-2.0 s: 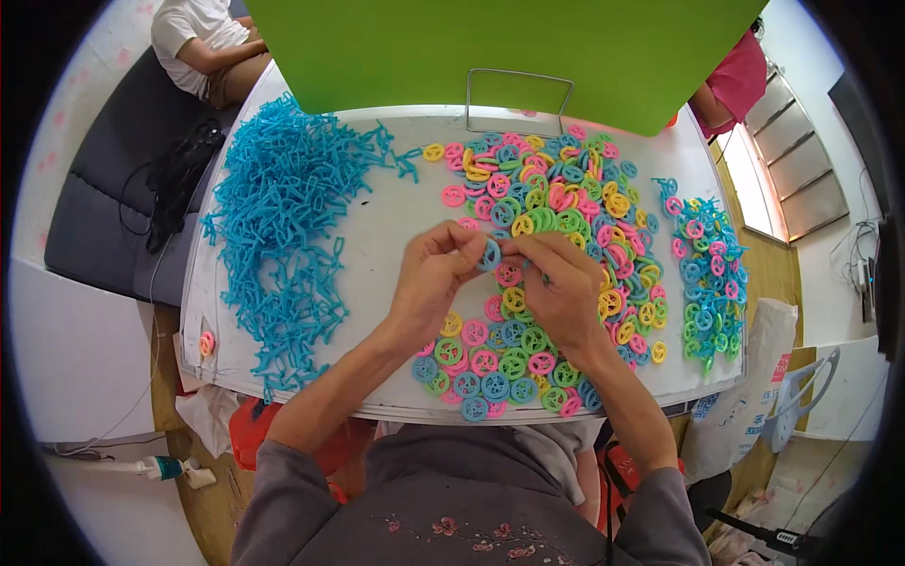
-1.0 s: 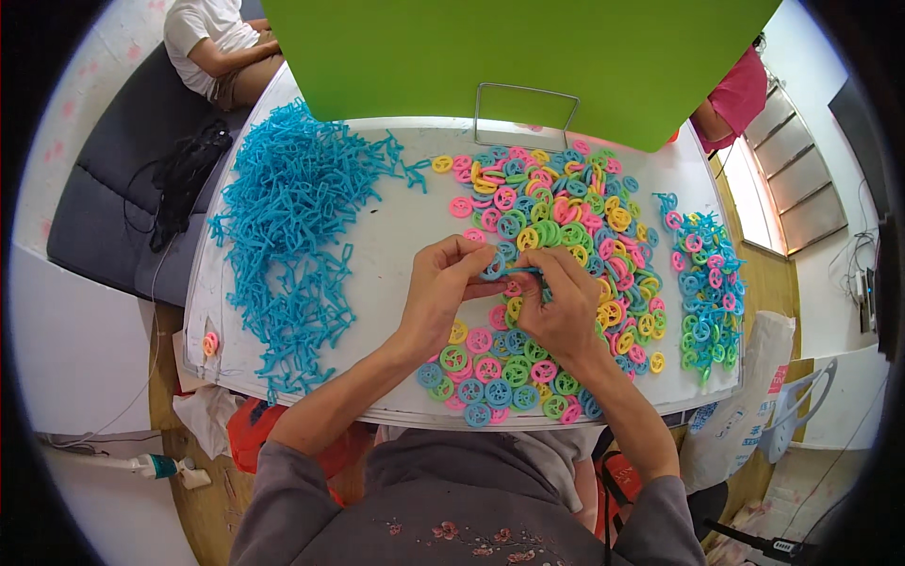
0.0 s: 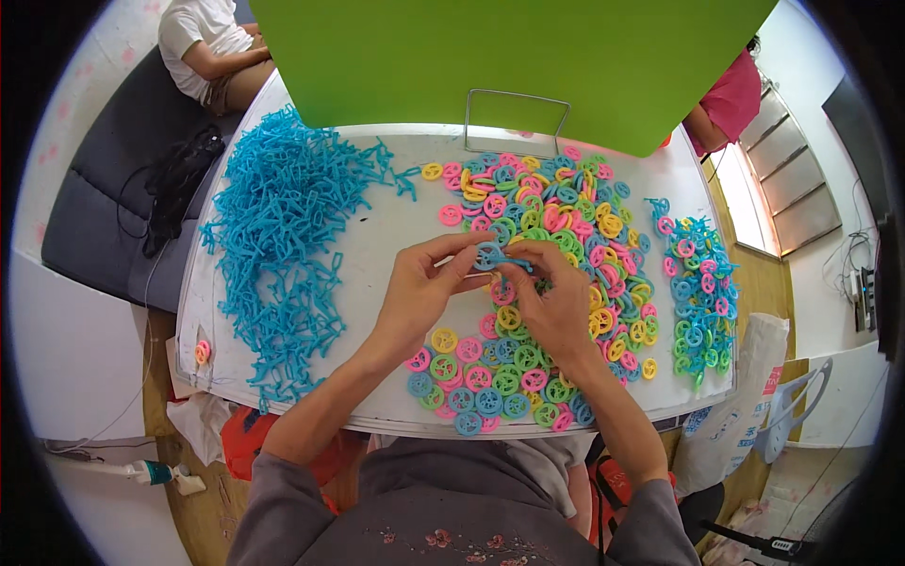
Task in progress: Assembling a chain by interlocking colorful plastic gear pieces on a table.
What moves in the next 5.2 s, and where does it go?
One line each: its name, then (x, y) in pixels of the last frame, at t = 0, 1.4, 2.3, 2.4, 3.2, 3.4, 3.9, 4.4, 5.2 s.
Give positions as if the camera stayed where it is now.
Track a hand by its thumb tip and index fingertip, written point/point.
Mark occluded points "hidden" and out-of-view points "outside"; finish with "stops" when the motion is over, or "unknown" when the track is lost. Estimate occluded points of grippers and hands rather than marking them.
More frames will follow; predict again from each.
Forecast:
blue plastic toy bicycle frame: (513, 262) (512, 273) (503, 274) (502, 277) (495, 281) (494, 284) (500, 259) (494, 286) (523, 248)
light blue plastic wheel: (488, 256) (487, 263) (481, 265) (482, 271) (478, 279) (480, 278) (475, 253) (480, 252) (488, 250)
left hand: (474, 248)/(489, 237) (475, 257)/(484, 248) (474, 255)/(484, 249) (476, 258)/(487, 252) (475, 268)/(485, 261) (475, 267)/(486, 262) (472, 246)/(479, 235) (488, 260)/(496, 248) (471, 240)/(481, 228)
right hand: (507, 267)/(512, 258) (506, 277)/(507, 265) (507, 276)/(507, 264) (504, 277)/(504, 266) (497, 288)/(496, 275) (497, 286)/(499, 274) (510, 277)/(517, 242) (521, 278)/(511, 252) (530, 256)/(535, 243)

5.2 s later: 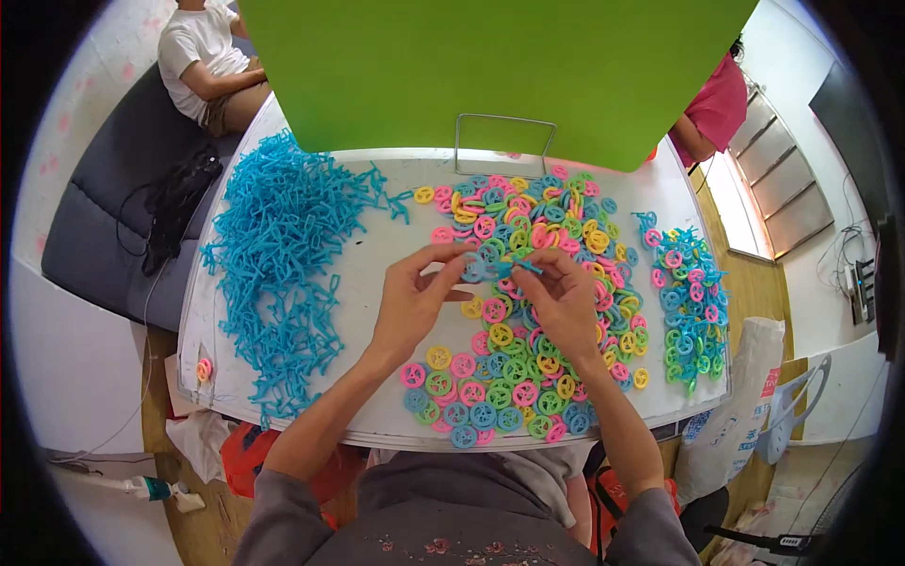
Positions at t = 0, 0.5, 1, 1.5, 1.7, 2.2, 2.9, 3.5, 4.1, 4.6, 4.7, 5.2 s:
blue plastic toy bicycle frame: (512, 266) (514, 280) (507, 283) (510, 277) (512, 275) (512, 278) (512, 285) (506, 287) (489, 284) (699, 234) (691, 240) hidden
light blue plastic wheel: (478, 269) (478, 273) (482, 284) (486, 284) (488, 284) (487, 287) (487, 284) (478, 290) (463, 288) hidden hidden hidden
left hand: (462, 260)/(471, 249) (471, 269)/(480, 255) (473, 276)/(480, 260) (475, 284)/(484, 269) (473, 286)/(484, 270) (471, 287)/(483, 272) (474, 287)/(485, 268) (472, 296)/(485, 279) (471, 298)/(469, 287) (452, 263)/(456, 239) (446, 259)/(451, 241) (371, 237)/(371, 209)
right hand: (519, 273)/(524, 261) (500, 291)/(500, 278) (498, 292)/(496, 286) (501, 286)/(499, 290) (503, 280)/(499, 287) (504, 281)/(498, 286) (511, 292)/(506, 277) (519, 297)/(514, 280) (508, 295)/(511, 279) (704, 235)/(707, 235) (710, 240)/(715, 241) (669, 206)/(665, 193)

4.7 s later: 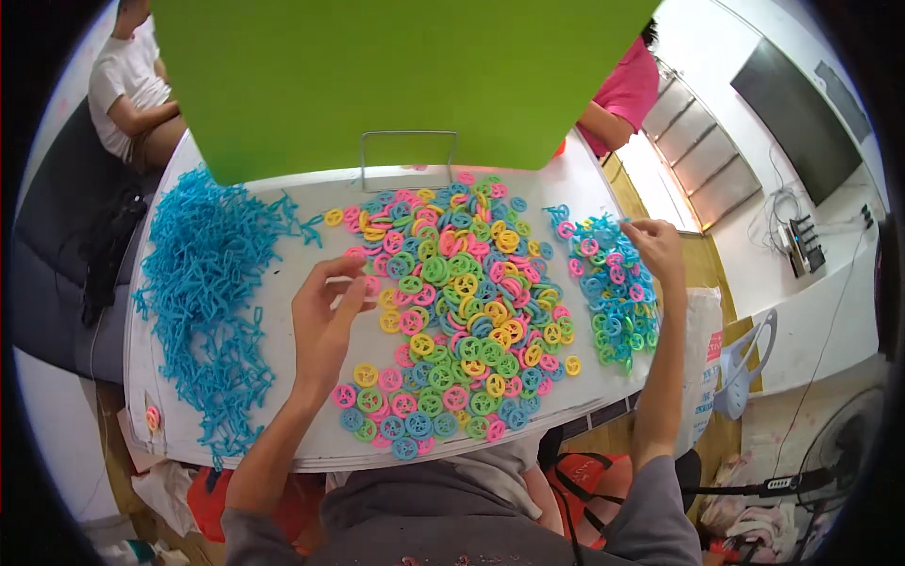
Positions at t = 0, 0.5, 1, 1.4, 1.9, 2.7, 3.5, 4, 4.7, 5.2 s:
blue plastic toy bicycle frame: (310, 231) (310, 231) (315, 234) (420, 281) (434, 277) (420, 285) (411, 294) (410, 296) (409, 288) (403, 292)
left hand: (358, 278)/(361, 260) (289, 264)/(287, 236) (305, 259)/(308, 250) (399, 305)/(399, 291) (378, 297)/(381, 287) (379, 284)/(383, 279) (380, 293)/(371, 293) (373, 293)/(367, 294) (380, 290)/(380, 289) (374, 281)/(380, 277)
right hand: (627, 224)/(633, 224) (578, 197)/(574, 185) (440, 270)/(431, 261) (425, 284)/(410, 268) (436, 282)/(425, 269) (417, 295)/(414, 270) (405, 306)/(404, 287) (402, 304)/(403, 284) (406, 293)/(403, 284) (411, 293)/(410, 280)

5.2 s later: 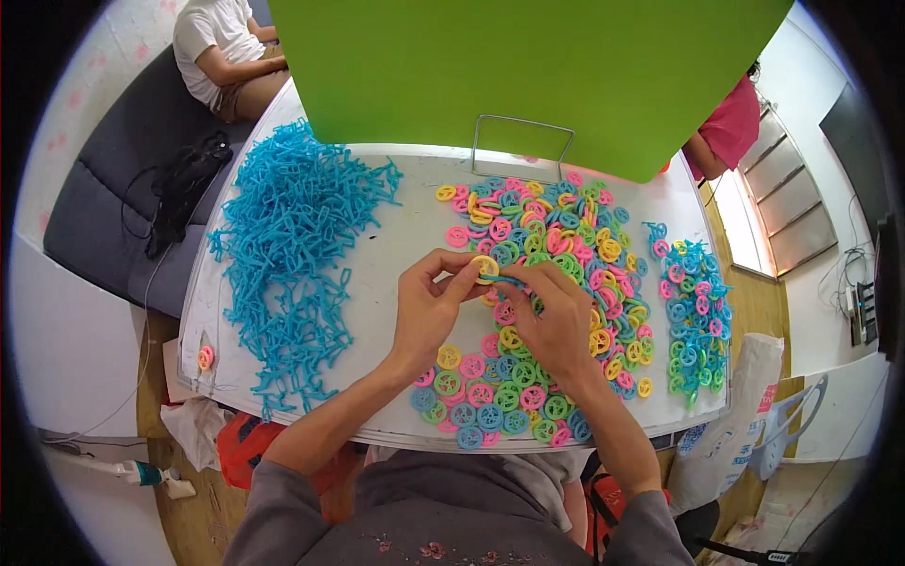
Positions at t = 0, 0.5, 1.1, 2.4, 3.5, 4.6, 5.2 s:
blue plastic toy bicycle frame: (505, 282) (511, 286) (508, 283) (544, 264) (524, 283) (531, 282) (515, 272)
yellow plastic wheel: (484, 269) (487, 278) (484, 282) hidden hidden (523, 309) (523, 288)
left hand: (476, 266)/(481, 262) (478, 274)/(484, 268) (477, 275)/(488, 273) (477, 288)/(492, 265) (478, 271)/(488, 253) (488, 283)/(495, 263) (484, 279)/(483, 258)
right hand: (510, 284)/(513, 271) (508, 287)/(509, 278) (513, 287)/(509, 269) (535, 274)/(537, 255) (514, 293)/(513, 284) (523, 276)/(510, 285) (518, 288)/(514, 272)

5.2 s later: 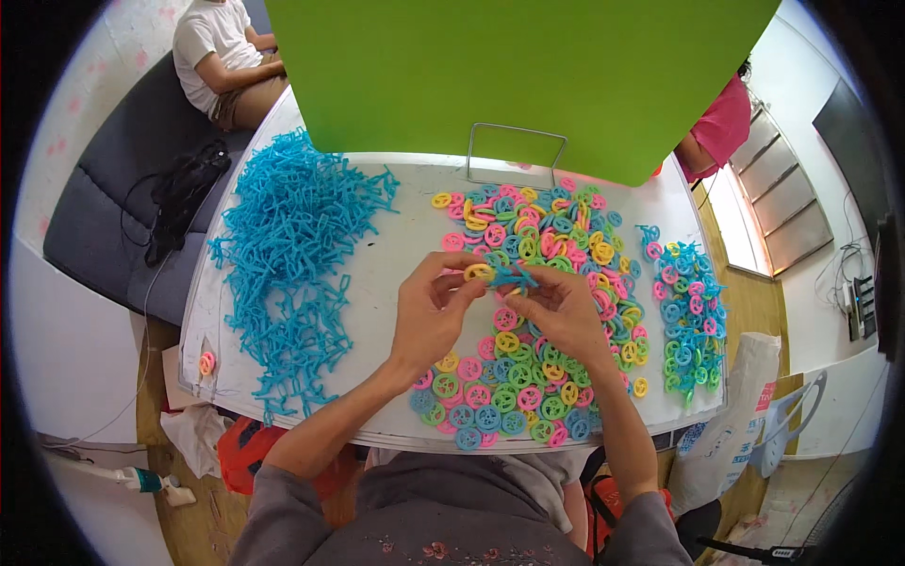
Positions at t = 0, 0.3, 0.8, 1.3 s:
blue plastic toy bicycle frame: (511, 276) (505, 272) (502, 270) (700, 278)
yellow plastic wheel: (479, 275) (478, 276) (470, 272) (682, 281)
right hand: (513, 292)/(509, 277) (512, 290)/(513, 270) (517, 289)/(508, 277) (706, 285)/(708, 282)

